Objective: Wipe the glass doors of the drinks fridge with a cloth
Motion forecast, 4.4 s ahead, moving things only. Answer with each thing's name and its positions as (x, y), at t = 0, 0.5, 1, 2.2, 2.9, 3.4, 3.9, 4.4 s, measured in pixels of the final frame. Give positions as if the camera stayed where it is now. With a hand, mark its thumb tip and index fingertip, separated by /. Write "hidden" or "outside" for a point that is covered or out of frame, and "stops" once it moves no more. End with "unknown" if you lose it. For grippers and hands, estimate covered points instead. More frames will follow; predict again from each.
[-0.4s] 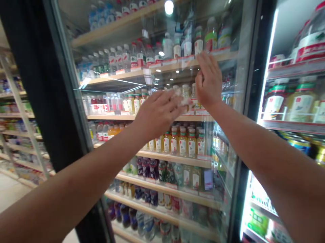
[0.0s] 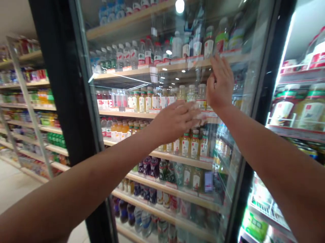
crumpled white patterned cloth: (196, 113) (172, 74) (165, 67) (167, 69) (169, 67) (176, 75) (178, 87) (179, 92)
left hand: (187, 118)/(201, 114) (175, 95)/(185, 88) (170, 85)/(181, 75) (168, 85)/(177, 71) (168, 81)/(177, 70) (169, 83)/(180, 72) (169, 95)/(181, 86) (167, 99)/(179, 88)
right hand: (213, 76)/(209, 57) (215, 78)/(211, 59) (216, 79)/(212, 59) (216, 82)/(212, 60) (217, 82)/(213, 60) (218, 81)/(215, 59) (215, 83)/(211, 61) (200, 83)/(200, 64)

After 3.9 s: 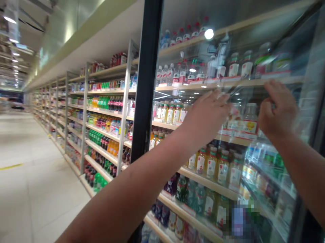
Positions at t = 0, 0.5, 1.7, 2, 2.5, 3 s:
crumpled white patterned cloth: (227, 107) (224, 111) (225, 111) (228, 129) (213, 112) (229, 88)
left hand: (218, 113)/(228, 106) (212, 116)/(223, 107) (223, 120)/(230, 116) (229, 145)/(233, 140) (219, 124)/(221, 118) (232, 94)/(229, 94)
right hand: (263, 105)/(262, 84) (246, 104)/(247, 85) (255, 105)/(249, 90) (257, 105)/(251, 90) (260, 106)/(252, 90) (263, 105)/(255, 91)

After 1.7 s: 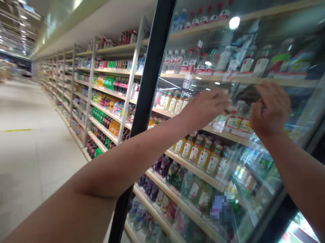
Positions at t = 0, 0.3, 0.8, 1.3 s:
crumpled white patterned cloth: (226, 103) (226, 120) (214, 101) (235, 78)
left hand: (222, 111)/(230, 108) (223, 135)/(228, 131) (217, 112)/(221, 108) (236, 85)/(233, 85)
right hand: (258, 100)/(256, 85) (260, 101)/(257, 85) (262, 102)/(258, 85) (266, 101)/(261, 86)

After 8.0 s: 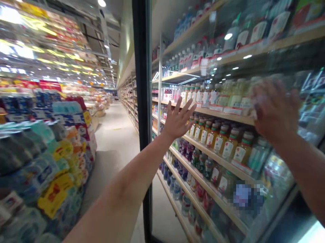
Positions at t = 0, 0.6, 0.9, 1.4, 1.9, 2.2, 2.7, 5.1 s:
crumpled white patterned cloth: (264, 95) (233, 104) (252, 84) (238, 97) (212, 124) (223, 108) (231, 102) (197, 122)
left hand: (194, 121)/(195, 105) (189, 119)/(187, 104) (188, 119)/(187, 104) (189, 117)/(187, 103) (193, 115)/(189, 101) (194, 115)/(189, 100) (195, 115)/(189, 99) (182, 119)/(186, 106)
right hand: (251, 105)/(255, 85) (236, 112)/(234, 91) (239, 100)/(246, 77) (232, 108)/(235, 87) (219, 130)/(209, 116) (222, 119)/(217, 104) (232, 109)/(227, 94) (193, 135)/(192, 121)

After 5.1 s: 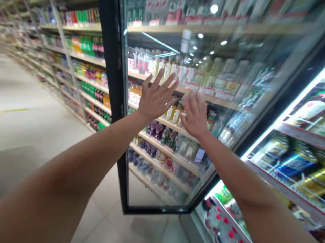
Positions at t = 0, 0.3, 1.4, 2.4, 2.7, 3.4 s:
crumpled white patterned cloth: (189, 103) (190, 112) (223, 123) (223, 110) (195, 115) (220, 95)
left hand: (176, 99)/(179, 81) (166, 59)/(170, 30) (163, 53)/(169, 8) (163, 53)/(168, 12) stops
right hand: (183, 118)/(183, 102) (186, 124)/(181, 112) (216, 130)/(226, 120) (211, 117)/(228, 103) (194, 123)/(194, 111) (206, 109)/(220, 92)

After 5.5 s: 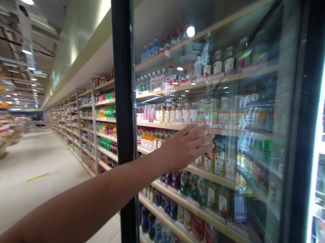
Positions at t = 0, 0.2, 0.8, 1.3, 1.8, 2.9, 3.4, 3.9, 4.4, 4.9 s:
crumpled white patterned cloth: (206, 137) (207, 138) (209, 137) (215, 135) (277, 87) (255, 87) (240, 84) (240, 79) (239, 73) (223, 87)
left hand: (201, 154)/(213, 147) (201, 153)/(213, 146) (206, 162)/(223, 149) (211, 129)/(210, 90) (183, 96)/(184, 69) (174, 87)/(170, 62) (173, 89)/(170, 67) (173, 90)/(170, 69) (168, 93)/(162, 75) (170, 97)/(165, 77)

